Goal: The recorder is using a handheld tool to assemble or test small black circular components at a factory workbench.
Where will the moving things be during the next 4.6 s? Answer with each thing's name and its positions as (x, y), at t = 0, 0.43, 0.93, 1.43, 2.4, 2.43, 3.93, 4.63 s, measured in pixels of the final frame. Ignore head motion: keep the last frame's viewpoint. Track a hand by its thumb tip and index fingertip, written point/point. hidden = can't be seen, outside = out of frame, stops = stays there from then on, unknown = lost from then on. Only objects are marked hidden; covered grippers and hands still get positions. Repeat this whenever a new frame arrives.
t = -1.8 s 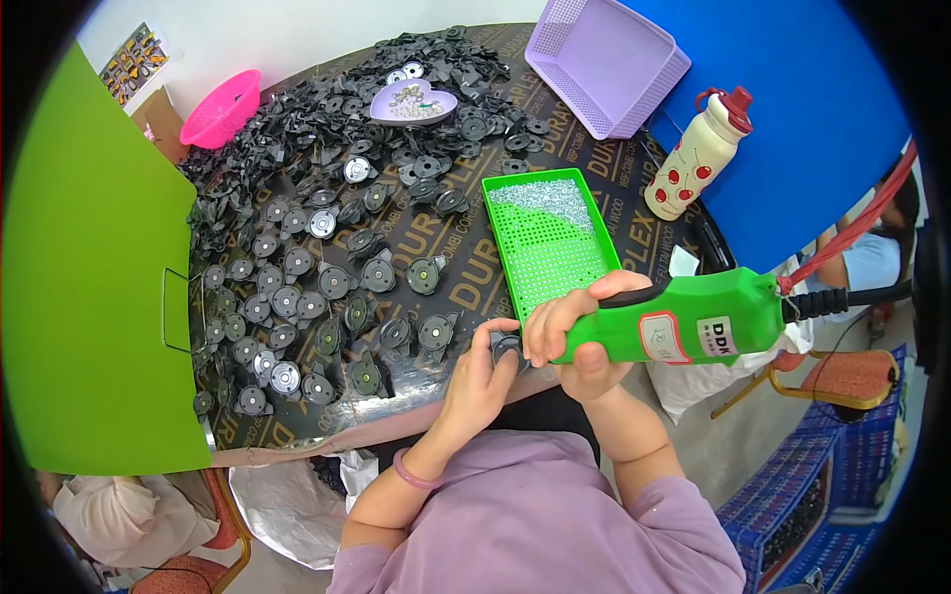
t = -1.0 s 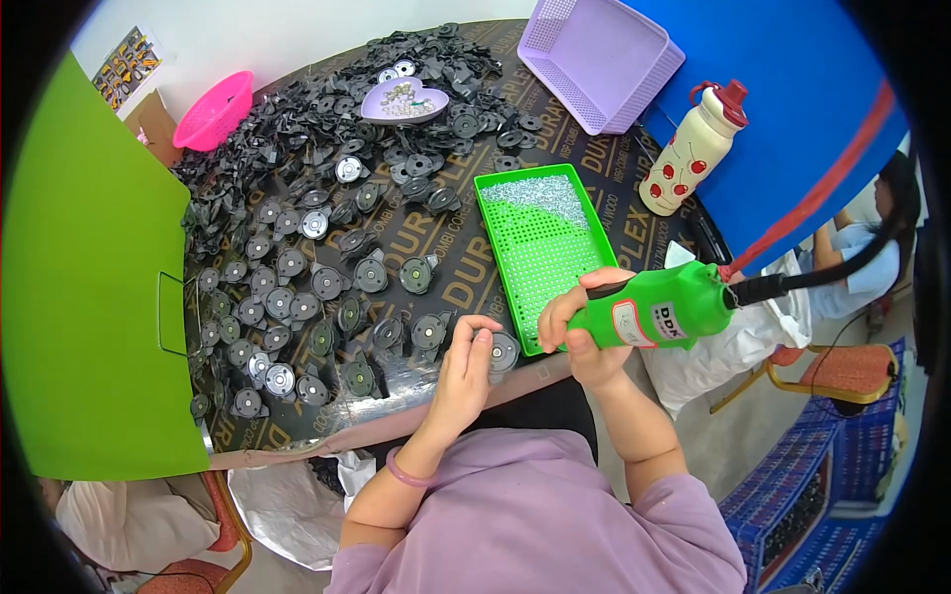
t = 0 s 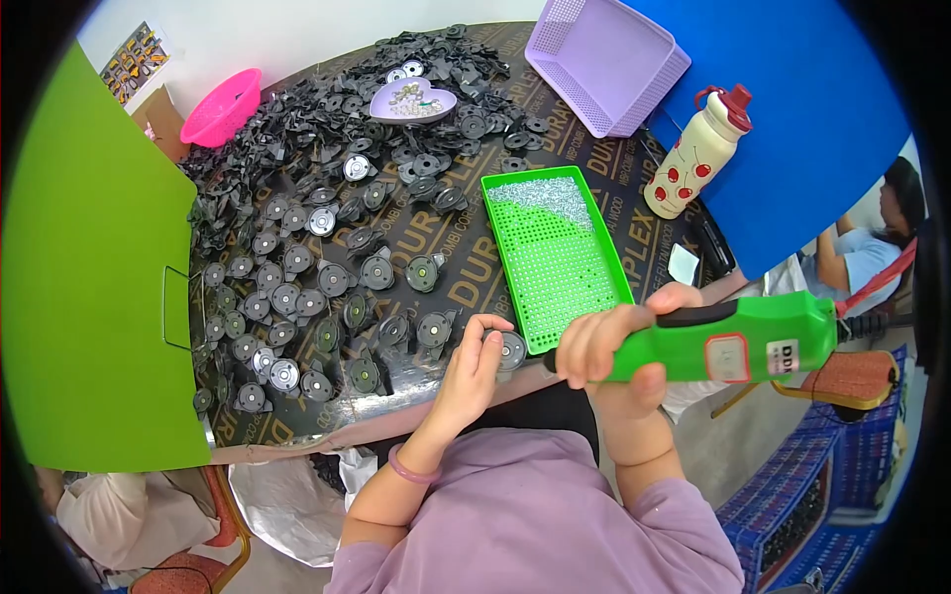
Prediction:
green electric screwdriver: (710, 342) (666, 338) (635, 334) (707, 425) (739, 362) (736, 356) (703, 289) (679, 303)
black round plastic component: (511, 350) (513, 350) (485, 390) (456, 430) hidden hidden hidden hidden
black round plastic component: (204, 399) (204, 399) (204, 399) (204, 399) (202, 380) (205, 382) (226, 424) (516, 350)
left hand: (494, 335)/(504, 328) (499, 335)/(509, 327) (513, 337)/(518, 329) (443, 429)/(441, 413) (208, 374)/(203, 384) (207, 376)/(202, 386) (214, 417)/(213, 410) (514, 346)/(522, 339)
right hand: (658, 377)/(652, 287) (580, 386)/(586, 306) (534, 384)/(549, 312) (687, 467)/(654, 388) (725, 411)/(708, 332) (721, 403)/(707, 323) (652, 310)/(652, 254) (614, 324)/(627, 268)

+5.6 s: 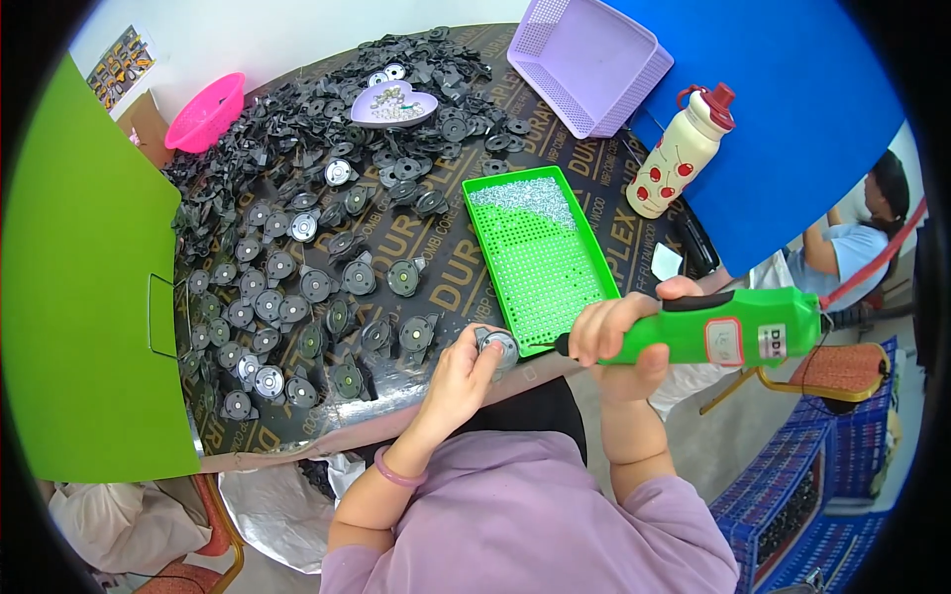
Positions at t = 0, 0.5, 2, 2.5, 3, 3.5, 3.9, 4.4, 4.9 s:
green electric screwdriver: (704, 330) (665, 333) (699, 314) (637, 319) (694, 309) (670, 298) (660, 303) (660, 306) (653, 304)
left hand: (496, 343)/(500, 341) (492, 342)/(496, 341) (501, 350)/(505, 333) (502, 350)/(499, 334) (498, 340)/(493, 334) (485, 340)/(486, 328) (479, 336)/(483, 327) stops
right hand: (660, 351)/(659, 277) (599, 362)/(603, 295) (637, 333)/(643, 264) (551, 351)/(567, 277) (630, 333)/(631, 253) (614, 314)/(623, 265) (597, 321)/(615, 270) (597, 321)/(617, 271) (589, 319)/(609, 273)

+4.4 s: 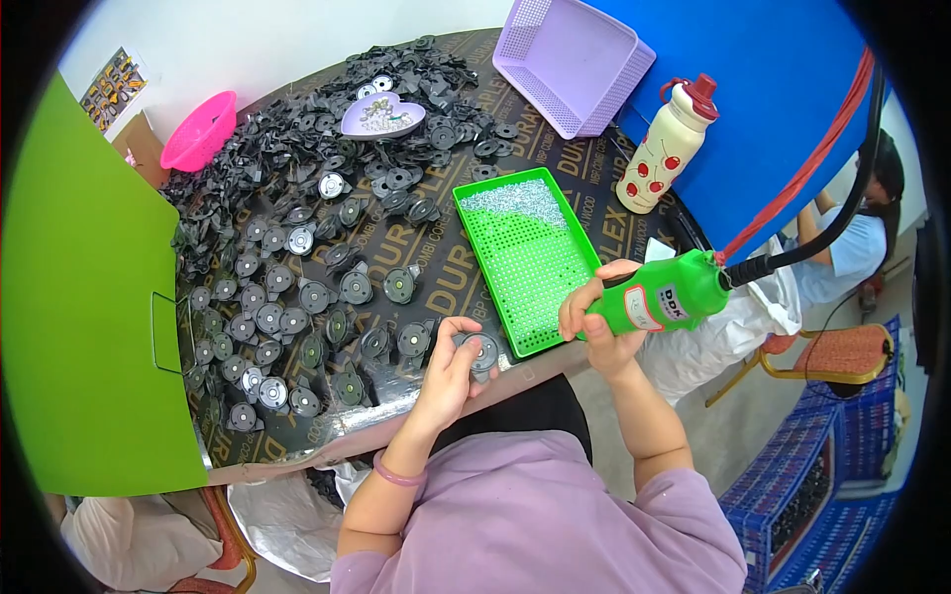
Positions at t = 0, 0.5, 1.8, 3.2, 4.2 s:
green electric screwdriver: (648, 298) (641, 297) (634, 326) (660, 338) (632, 343)
left hand: (473, 339)/(477, 327) (473, 339)/(477, 327) (478, 341)/(480, 330) (486, 357)/(484, 329) (484, 345)/(482, 326)
right hand: (585, 317)/(603, 267) (577, 316)/(596, 269) (569, 363)/(565, 300) (602, 392)/(587, 313) (560, 395)/(556, 316)

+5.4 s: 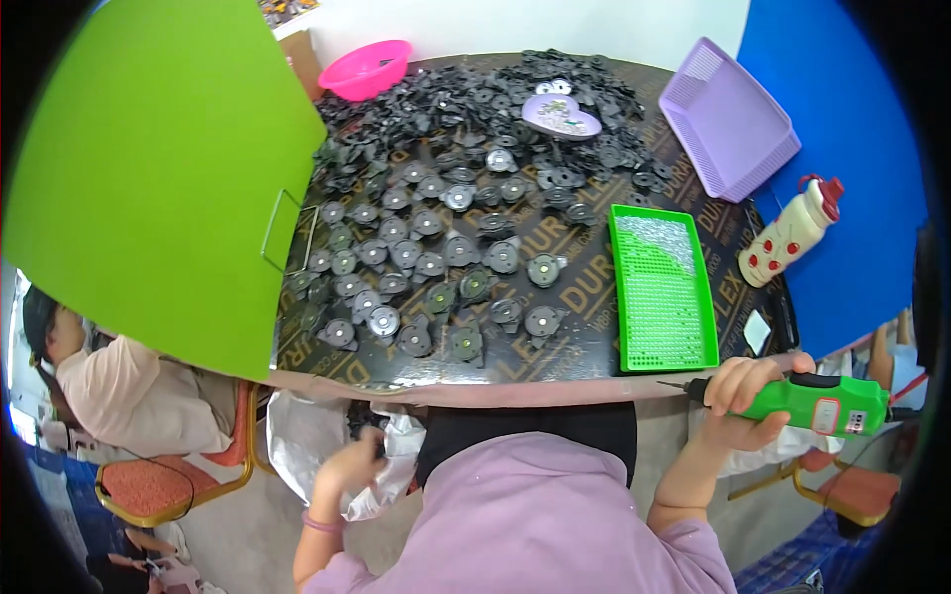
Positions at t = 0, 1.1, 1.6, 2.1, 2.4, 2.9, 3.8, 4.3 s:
green electric screwdriver: (802, 402) (771, 359) (759, 354) (791, 364) (764, 368) (743, 363) (733, 345) (732, 339)
black round plastic component: (339, 333) (570, 372) (605, 357) (605, 350) stops
left hand: (384, 464)/(378, 440) (570, 375)/(574, 360) (602, 349)/(611, 349) (603, 342)/(609, 342) (602, 342)/(609, 344) (597, 341)/(604, 342) (601, 350)/(609, 330) (602, 349)/(612, 325)
right hand: (784, 430)/(799, 355) (732, 358)/(745, 318) (717, 355)/(733, 315) (756, 366)/(767, 315) (725, 378)/(737, 320) (688, 370)/(707, 313) (684, 350)/(706, 304) (679, 343)/(700, 302)

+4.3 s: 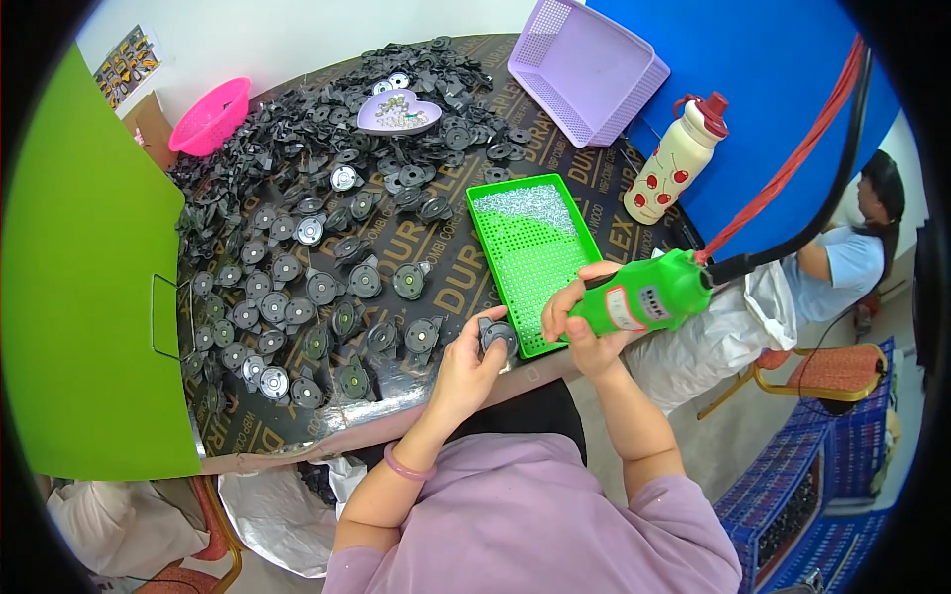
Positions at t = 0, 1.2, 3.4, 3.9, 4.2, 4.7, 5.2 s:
green electric screwdriver: (630, 300) (672, 326) (616, 343) (725, 361) (709, 360) (724, 345) (680, 307)
black round plastic component: (214, 399) (214, 399) (214, 399) (214, 399) (214, 399) (221, 407) (409, 399)
left hand: (499, 340)/(502, 312) (498, 336)/(497, 319) (472, 320)/(477, 316) (313, 499)/(285, 478) (203, 420)/(201, 427) (213, 396)/(202, 402) (393, 388)/(398, 374)
right hand: (567, 323)/(583, 270) (612, 356)/(618, 278) (542, 379)/(552, 306) (703, 389)/(706, 300) (681, 390)/(683, 300) (692, 370)/(695, 287) (630, 316)/(645, 265)

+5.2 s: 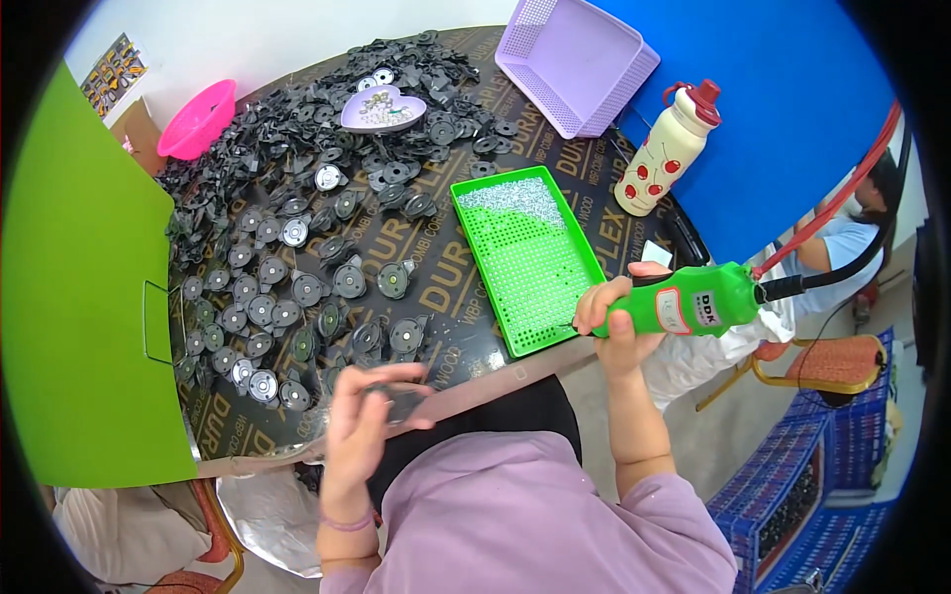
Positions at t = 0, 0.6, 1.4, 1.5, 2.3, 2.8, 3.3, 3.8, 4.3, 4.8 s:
green electric screwdriver: (672, 303) (659, 301) (629, 350) (627, 350) (673, 307) (652, 304) (696, 325) (633, 352) (707, 356) (660, 308)
black round plastic component: (392, 401) (492, 357) (486, 351) (486, 351) (475, 359) (470, 353) (469, 348) (469, 351) (471, 351) (463, 355)
left hand: (377, 389)/(383, 374) (501, 352)/(507, 344) (492, 351)/(496, 337) (491, 352)/(494, 337) (483, 345)/(487, 338) (460, 330)/(483, 333) (451, 321)/(480, 325) (453, 324)/(481, 324) (460, 330)/(483, 327) (446, 327)/(470, 337)
right hand: (619, 313)/(635, 259) (599, 314)/(618, 265) (552, 381)/(574, 293) (546, 379)/(569, 294) (617, 323)/(627, 265) (592, 318)/(610, 267) (647, 343)/(655, 270) (564, 385)/(572, 304) (650, 389)/(653, 296) (604, 327)/(618, 266)

